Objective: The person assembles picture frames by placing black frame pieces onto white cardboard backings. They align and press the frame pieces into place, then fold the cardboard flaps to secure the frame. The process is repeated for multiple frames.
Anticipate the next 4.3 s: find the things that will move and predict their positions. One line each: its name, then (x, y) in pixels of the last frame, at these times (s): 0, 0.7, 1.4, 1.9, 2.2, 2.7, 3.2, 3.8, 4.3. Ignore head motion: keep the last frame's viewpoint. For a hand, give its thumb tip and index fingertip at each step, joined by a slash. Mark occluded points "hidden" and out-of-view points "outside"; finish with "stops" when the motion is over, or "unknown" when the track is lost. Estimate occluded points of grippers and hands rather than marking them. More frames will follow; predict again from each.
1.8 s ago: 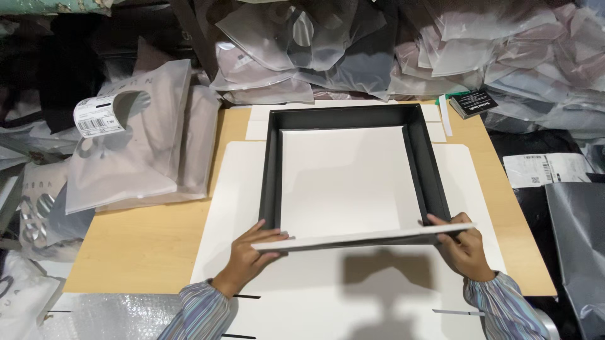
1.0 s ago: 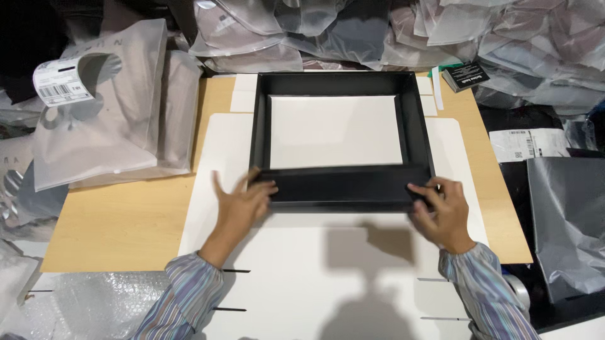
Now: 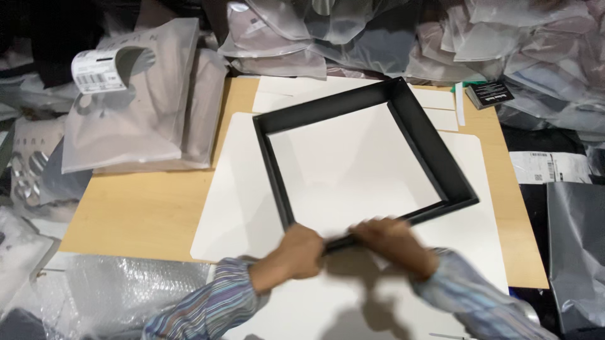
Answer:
black cardboard tray with white base: (357, 162) (331, 195) (321, 198) (322, 200) (319, 194) (337, 175) (327, 186) (329, 190) (337, 186)
left hand: (320, 259)/(311, 256) (260, 216)/(247, 207) (306, 279)/(309, 281) (310, 296)/(314, 295) (314, 287)/(314, 289) (317, 276)/(328, 241) (317, 295)/(319, 279) (326, 300)/(317, 283) (329, 301)/(317, 289)
right hand: (362, 241)/(355, 229) (356, 299)/(370, 273) (353, 310)/(364, 281) (352, 311)/(363, 281) (345, 302)/(352, 277) (338, 273)/(344, 254) (331, 304)/(320, 283) (408, 230)/(423, 234) (352, 276)/(355, 274)

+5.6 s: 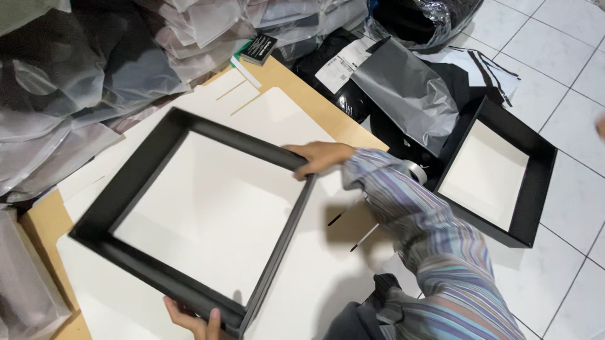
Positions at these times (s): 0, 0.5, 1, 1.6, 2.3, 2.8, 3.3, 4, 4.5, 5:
black cardboard tray with white base: (203, 215) (421, 130) (480, 137) hidden hidden (423, 133) stops
black-and-white cardboard box blank: (307, 246) (307, 246) (307, 246) (248, 195) (239, 189) (226, 189) (222, 195) (208, 197) (212, 198) (187, 213)
left hand: (212, 308)/(169, 295) (250, 300)/(257, 284) outside (147, 309)/(131, 310) (117, 307)/(123, 287) (246, 251)/(210, 227) (265, 243)/(261, 214) (257, 244)/(246, 219) (258, 243)/(249, 222) (166, 276)/(151, 256)
right hand: (298, 179)/(284, 154) (508, 207)/(505, 200) (503, 175)/(501, 168) (367, 156)/(382, 139) (366, 115)/(362, 109) (309, 216)/(273, 186) (311, 242)/(285, 214) (277, 214)/(267, 168) (219, 159)/(213, 124) (238, 177)/(224, 150)

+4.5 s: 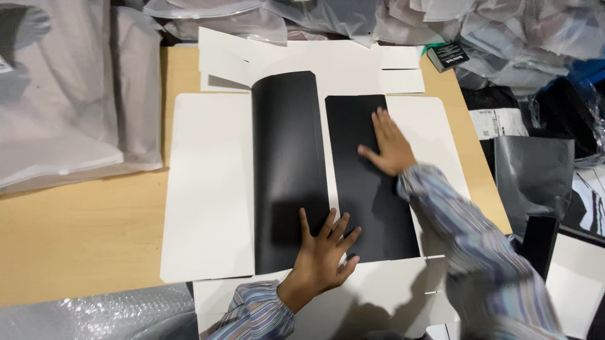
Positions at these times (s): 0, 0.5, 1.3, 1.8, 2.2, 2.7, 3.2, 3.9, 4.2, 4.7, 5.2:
black-and-white cardboard box blank: (331, 179) (311, 180) (335, 163) (336, 163) (342, 175) (330, 168) (319, 165) (322, 157) (318, 169) (330, 214) (330, 186)
left hand: (356, 259)/(356, 230) (266, 229)/(261, 198) (290, 139)/(281, 114) (297, 146)/(283, 120) (291, 256)/(283, 227) (273, 210)/(258, 196) (239, 233)/(214, 212) (259, 279)/(229, 250) (249, 289)/(230, 256) (320, 305)/(314, 263) (419, 203)/(426, 174)
right hand: (357, 148)/(374, 111) (369, 180)/(374, 146) (343, 217)/(329, 182) (338, 169)/(351, 132) (323, 158)/(332, 135) (274, 183)/(273, 160) (218, 237)/(197, 199) (206, 101)/(211, 71) (203, 162)/(211, 123) (397, 235)/(434, 190) (459, 187)/(462, 160)

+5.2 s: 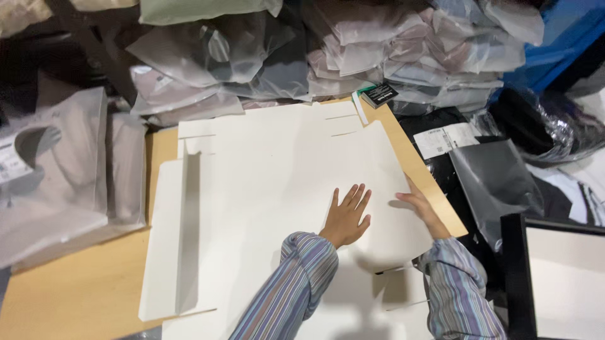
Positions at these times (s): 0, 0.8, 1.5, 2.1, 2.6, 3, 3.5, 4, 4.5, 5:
black-and-white cardboard box blank: (288, 217) (276, 219) (271, 213) (278, 211) (271, 210) (274, 216) (272, 217) (270, 215) stops
left hand: (367, 217)/(368, 191) (343, 208)/(340, 180) (335, 197)/(330, 171) (321, 183)/(322, 168) (320, 184)/(323, 172) (321, 187)/(324, 174) (322, 188)/(325, 176) stops
right hand: (398, 197)/(399, 173) (339, 163)/(346, 141) (359, 247)/(366, 215) (324, 138)/(337, 135) (329, 159)/(339, 148) (353, 175)/(356, 177) (341, 186)/(348, 186) (349, 182)/(349, 183) (343, 167)/(346, 166) (347, 210)/(353, 204)

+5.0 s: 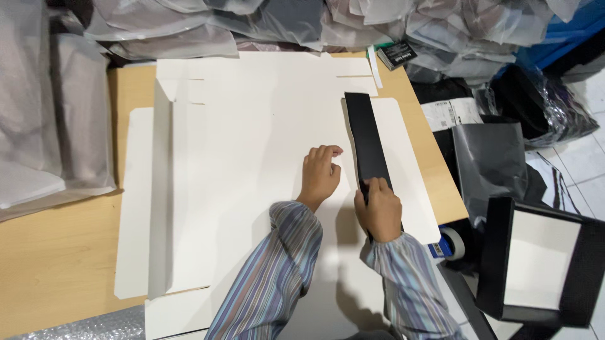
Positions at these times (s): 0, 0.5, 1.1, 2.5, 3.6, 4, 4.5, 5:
black-and-white cardboard box blank: (269, 189) (264, 189) (278, 176) (297, 184) (302, 179) (299, 181) (294, 189) (303, 190)
left hand: (332, 166)/(339, 152) (329, 169)/(336, 157) (247, 217)/(241, 200) (191, 188)/(180, 154) (198, 170)/(189, 136) (198, 172)/(190, 139) (197, 175)/(190, 143) (204, 176)/(186, 149)
right hand: (359, 190)/(366, 184) (363, 213)/(368, 204) (375, 210)/(381, 208) (200, 128)/(202, 109) (205, 160)/(212, 133) (202, 180)/(212, 155) (219, 239)/(219, 210) (209, 270)/(206, 234)

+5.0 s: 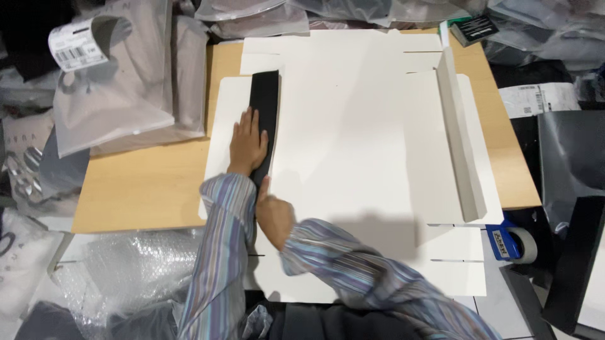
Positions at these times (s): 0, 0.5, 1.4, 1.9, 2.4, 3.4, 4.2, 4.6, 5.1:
black-and-white cardboard box blank: (354, 151) (358, 150) (384, 124) (354, 154) (352, 156) (349, 143) (349, 141) (348, 139) (341, 131)
left hand: (268, 129)/(256, 105) (272, 192)/(248, 144) (253, 39)/outside (209, 175)/(191, 162) (201, 178)/(183, 160) (351, 196)/(373, 176) (325, 153)/(318, 125) (296, 78)/(283, 58) (285, 143)/(266, 129)
right hand: (264, 209)/(264, 177) (468, 155)/(479, 136) (370, 278)/(356, 282) (521, 212)/(534, 206) (556, 206)/(556, 181) (387, 194)/(389, 162) (333, 145)/(335, 112) (322, 136)/(340, 99) (293, 133)/(286, 130)

